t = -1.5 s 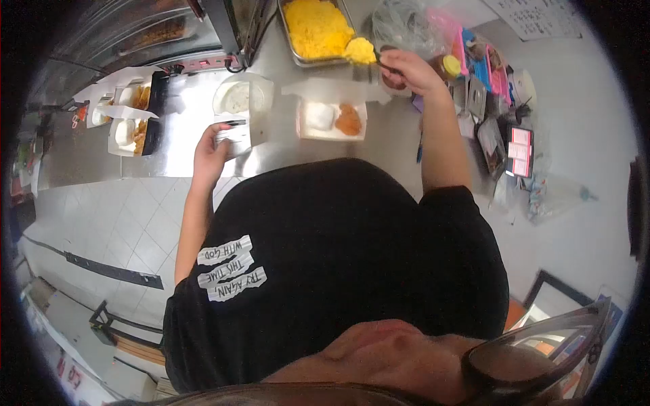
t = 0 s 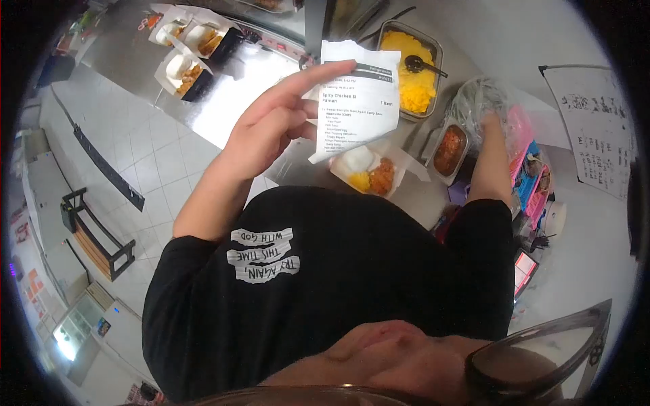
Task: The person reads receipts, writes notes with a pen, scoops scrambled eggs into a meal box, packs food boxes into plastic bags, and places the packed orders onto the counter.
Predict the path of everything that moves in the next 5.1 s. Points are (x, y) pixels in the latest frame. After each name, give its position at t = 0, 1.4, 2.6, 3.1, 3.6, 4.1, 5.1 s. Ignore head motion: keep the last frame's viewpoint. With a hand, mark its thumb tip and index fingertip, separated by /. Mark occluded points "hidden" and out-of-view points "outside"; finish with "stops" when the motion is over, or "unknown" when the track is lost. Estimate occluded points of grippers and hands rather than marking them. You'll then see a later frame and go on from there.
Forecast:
white printed receipt: (355, 99) (309, 149) (450, 228) (430, 227) (399, 219) stops
blue pen: (434, 229) (434, 229) (434, 229) (434, 229) (423, 232) (410, 236) (406, 242)
dark sauce packet: hidden hidden (543, 180) (551, 210) (364, 158) stops
left hand: (300, 111)/(344, 67) (256, 182)/(298, 127) (434, 234)/(442, 221) (422, 234)/(429, 215) (389, 229)/(399, 210) (388, 233)/(400, 209) (386, 235)/(399, 207)
right hand: (478, 120)/(482, 117) (404, 207)/(403, 200) (538, 188)/(536, 188) (545, 214)/(545, 212) (433, 234)/(438, 231) (397, 228)/(400, 227) (397, 229)/(400, 231)

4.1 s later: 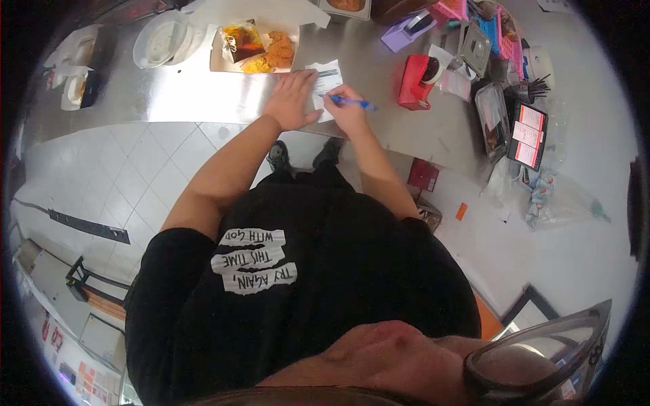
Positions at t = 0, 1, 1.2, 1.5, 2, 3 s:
white printed receipt: (326, 87) (325, 90) (326, 89) (326, 88) (326, 89) (347, 72)
blue pen: (352, 103) (353, 115) (347, 122) (343, 122) (338, 104) (366, 78)
left hand: (318, 110)/(315, 72) (317, 114)/(313, 71) (317, 114)/(313, 72) (316, 114)/(314, 71) (318, 115)/(316, 73) (228, 42)/(222, 45)
right hand: (326, 97)/(331, 95) (331, 102)/(336, 102) (327, 111)/(332, 110) (324, 112)/(329, 110) (331, 110)/(346, 95) (280, 43)/(287, 50)

